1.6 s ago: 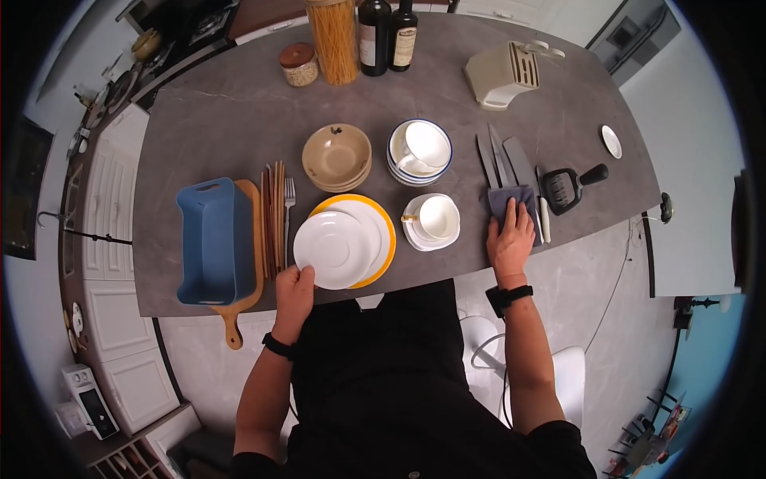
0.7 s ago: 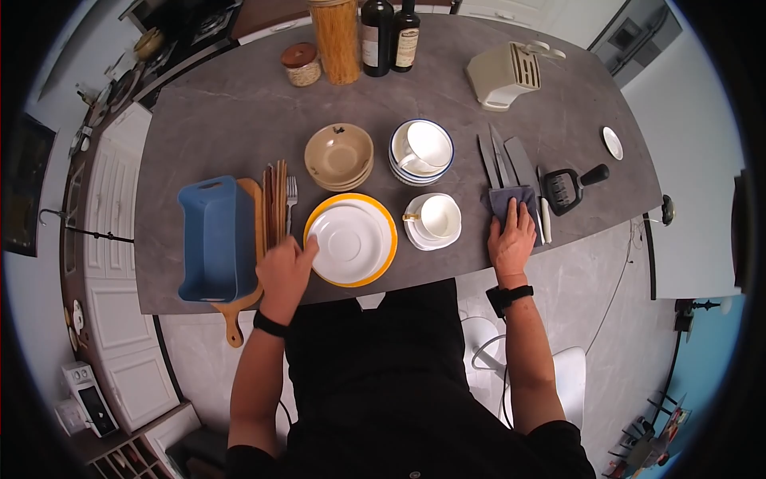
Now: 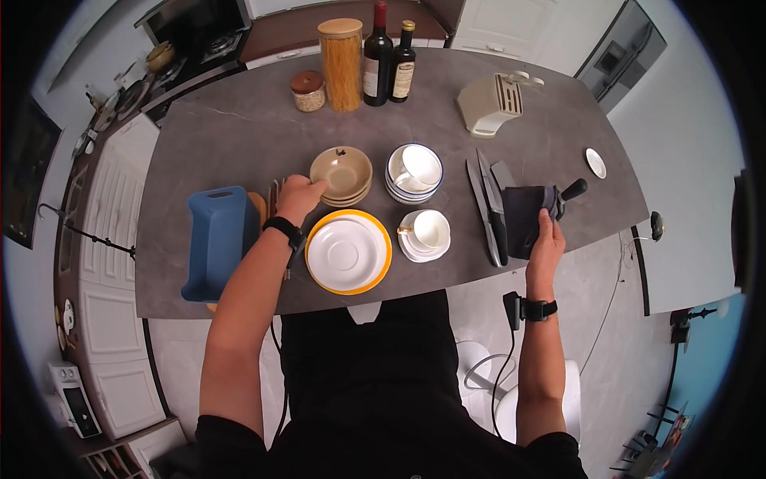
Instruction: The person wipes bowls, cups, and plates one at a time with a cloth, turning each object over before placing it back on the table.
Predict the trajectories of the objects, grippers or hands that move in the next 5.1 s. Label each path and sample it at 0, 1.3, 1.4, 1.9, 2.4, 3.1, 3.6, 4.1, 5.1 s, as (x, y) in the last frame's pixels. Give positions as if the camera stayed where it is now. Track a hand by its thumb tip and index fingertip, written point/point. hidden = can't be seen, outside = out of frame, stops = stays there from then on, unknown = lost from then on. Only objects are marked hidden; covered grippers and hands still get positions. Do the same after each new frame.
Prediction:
dark gray cloth: (527, 218) (331, 215) (332, 221) (333, 236) (326, 246) (324, 271) (318, 265) (388, 242) (375, 264)
beige ceramic bowl: (341, 172) (332, 195) (335, 204) (336, 217) (333, 225) (320, 251) (316, 239) (302, 243) (331, 275)
left hand: (324, 183)/(316, 197) (309, 205)/(323, 208) (308, 209)/(325, 216) (313, 231)/(323, 227) (311, 240)/(322, 244) (296, 242)/(312, 251) (301, 253)/(302, 254) (275, 253)/(288, 228) (313, 287)/(318, 268)
right hand: (545, 210)/(534, 211) (339, 257)/(334, 232) (339, 266)/(333, 243) (348, 283)/(338, 263) (345, 290)/(328, 265) (358, 297)/(347, 282) (353, 293)/(337, 275) (391, 236)/(382, 238) (351, 263)/(344, 251)

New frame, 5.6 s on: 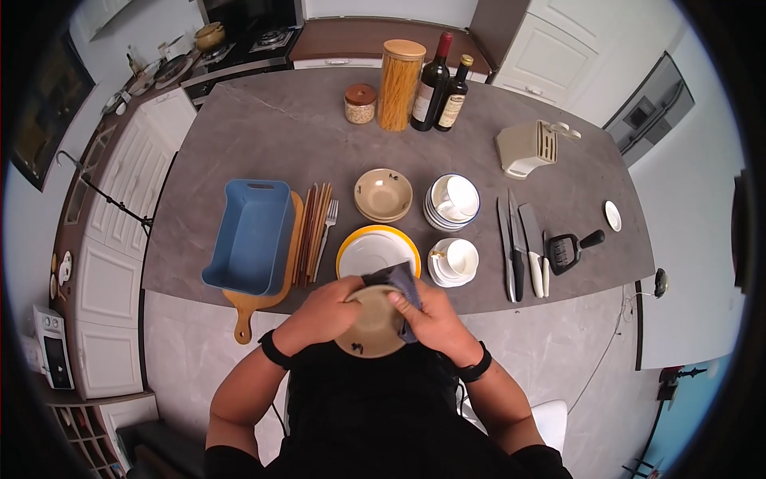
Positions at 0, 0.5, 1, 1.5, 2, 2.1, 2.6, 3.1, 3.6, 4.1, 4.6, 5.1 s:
dark gray cloth: (400, 286) (419, 274) (396, 292) (411, 278) (421, 267) (422, 265) (412, 261) (437, 292) (502, 292) (494, 333) (484, 331) (478, 328)
beige ceramic bowl: (371, 321) (380, 293) (375, 325) (376, 298) (383, 294) (391, 305) (396, 304) (385, 273) (401, 160) (410, 142) stops
left hand: (357, 304)/(364, 292) (362, 294)/(368, 280) (374, 301)/(371, 292) (356, 291)/(353, 282) (366, 284)/(372, 277) (376, 292)/(382, 285) (384, 291)/(393, 291) (365, 261)/(377, 264) (372, 149)/(371, 168) (393, 129)/(384, 145) (395, 140)/(385, 151) (399, 140)/(385, 155)
right hand: (391, 296)/(387, 283) (407, 271)/(408, 268) (388, 302)/(390, 289) (394, 282)/(395, 271) (427, 269)/(401, 262) (434, 262)/(402, 256) (420, 260)/(391, 265) (464, 261)/(438, 265) (541, 269)/(520, 266) (516, 322)/(503, 313) (502, 321)/(491, 317) (492, 321)/(488, 317)

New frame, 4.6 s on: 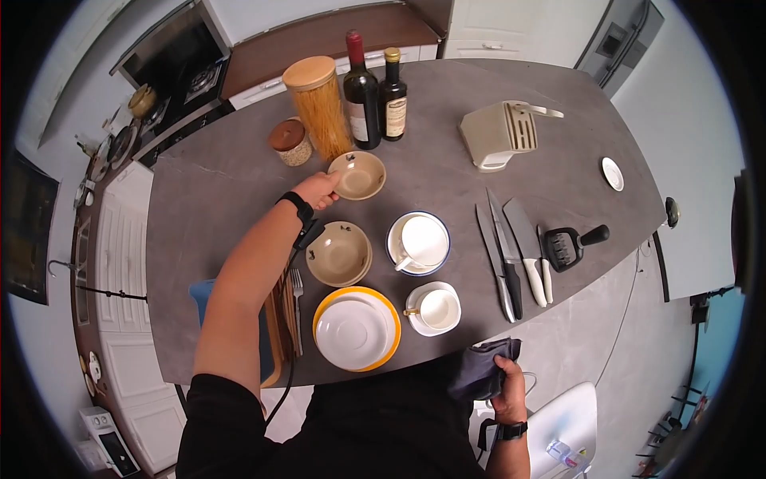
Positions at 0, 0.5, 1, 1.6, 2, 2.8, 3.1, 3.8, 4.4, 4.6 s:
dark gray cloth: (481, 369) (474, 367) (472, 376) (489, 343) (345, 380) (366, 420) (368, 394) (361, 416) (357, 408) (361, 410)
beige ceramic bowl: (337, 254) (337, 254) (339, 253) (337, 296) (351, 356) (358, 405) (378, 395) (365, 393) (361, 387) (353, 386)
left hand: (340, 175)/(332, 194) (342, 178)/(333, 199) (323, 247)/(305, 245) (316, 279)/(309, 294) (334, 334)/(338, 349) (339, 382)/(358, 383) (354, 390)/(371, 374) (335, 383)/(356, 379) (336, 384)/(349, 372) (327, 374)/(349, 364)
right hand: (499, 357)/(488, 351) (489, 358)/(484, 352) (494, 367)/(481, 357) (490, 355)/(497, 332) (366, 404)/(338, 385) (392, 431)/(372, 426) (377, 425)/(370, 417) (384, 438)/(373, 431) (375, 431)/(368, 427) (386, 427)/(383, 422)

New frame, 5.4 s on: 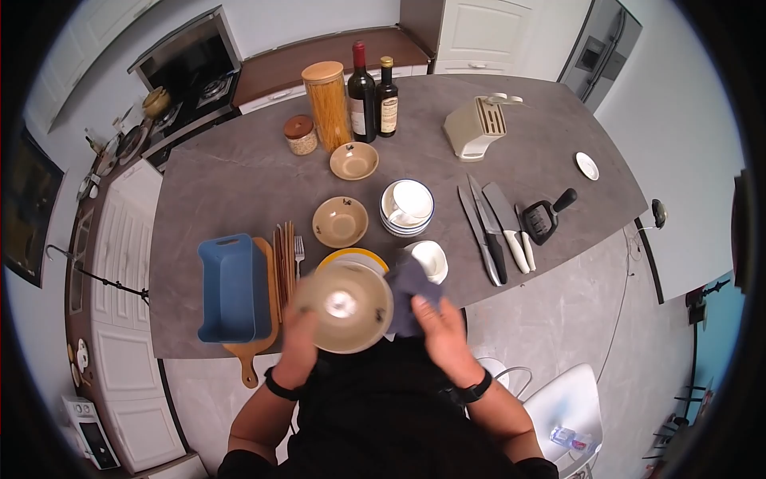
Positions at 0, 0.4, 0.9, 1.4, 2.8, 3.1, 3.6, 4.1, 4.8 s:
dark gray cloth: (413, 291) (377, 319) (385, 298) (401, 295) (402, 351) (410, 316) (476, 269) (466, 268) (465, 265)
beige ceramic bowl: (342, 307) (359, 360) (364, 338) (378, 330) (381, 311) (356, 259) (335, 160) (349, 154) (355, 156)
left hand: (314, 315)/(320, 282) (354, 336)/(378, 312) (343, 328)/(360, 313) (355, 319)/(354, 306) (360, 295)/(368, 290) (322, 250)/(338, 257) (312, 155)/(314, 169) (328, 149)/(328, 163) (342, 151)/(328, 155)
right hand: (416, 299)/(406, 289) (373, 338)/(370, 318) (380, 324)/(377, 313) (392, 319)/(394, 308) (416, 295)/(389, 295) (444, 291)/(418, 293) (485, 258)/(484, 258) (466, 265)/(472, 261) (465, 265)/(471, 260)

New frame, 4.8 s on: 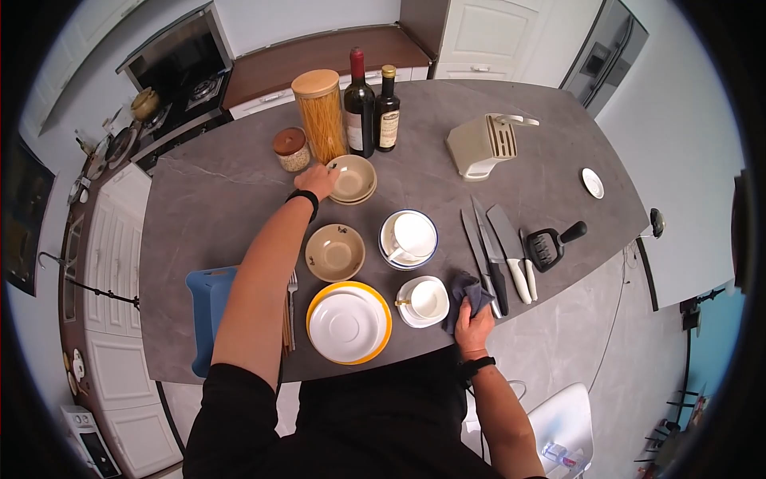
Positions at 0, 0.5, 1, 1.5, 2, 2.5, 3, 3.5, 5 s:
dark gray cloth: (467, 299) (467, 299) (469, 299) (465, 299) (509, 271) (369, 380) (350, 382) (338, 377) (348, 378)
beige ceramic bowl: (335, 253) (335, 253) (337, 253) (341, 247) (342, 307) (374, 377) (366, 374) (347, 358) (341, 366)
left hand: (336, 171)/(321, 173) (321, 182)/(308, 191) (319, 241)/(311, 252) (319, 247)/(313, 260) (314, 281)/(313, 301) (343, 346)/(327, 359) (325, 342)/(332, 343) (311, 343)/(330, 330) (315, 355)/(338, 346)
right hand: (467, 300)/(473, 294) (467, 301)/(473, 295) (467, 302)/(474, 297) (465, 302)/(472, 298) (482, 300)/(496, 281) (389, 407)/(380, 399) (372, 412)/(373, 406) (356, 409)/(357, 405) (369, 401)/(362, 394)

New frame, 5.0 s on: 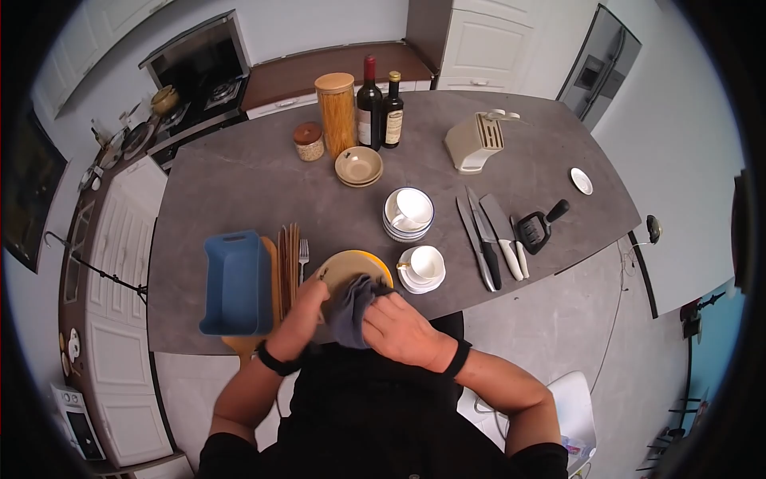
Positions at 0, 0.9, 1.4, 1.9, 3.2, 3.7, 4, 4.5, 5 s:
dark gray cloth: (353, 309) (368, 303) (379, 290) (397, 276) (401, 298) (398, 266) (412, 265) (486, 268) (463, 270)
beige ceramic bowl: (349, 285) (359, 352) (362, 328) (367, 309) (372, 325) (384, 308) (386, 296) (346, 173) (349, 160)
left hand: (326, 288)/(346, 284) (351, 330)/(373, 309) (343, 315)/(355, 300) (348, 315)/(356, 301) (358, 310)/(360, 302) (368, 297)/(377, 284) (370, 281)/(375, 275) (323, 168)/(328, 182) (330, 154)/(327, 168)
right hand: (372, 335)/(366, 325) (369, 323)/(372, 311) (376, 312)/(375, 300) (384, 296)/(384, 285) (392, 310)/(388, 298) (412, 277)/(392, 275) (419, 278)/(397, 278) (508, 258)/(498, 254) (467, 268)/(471, 278)

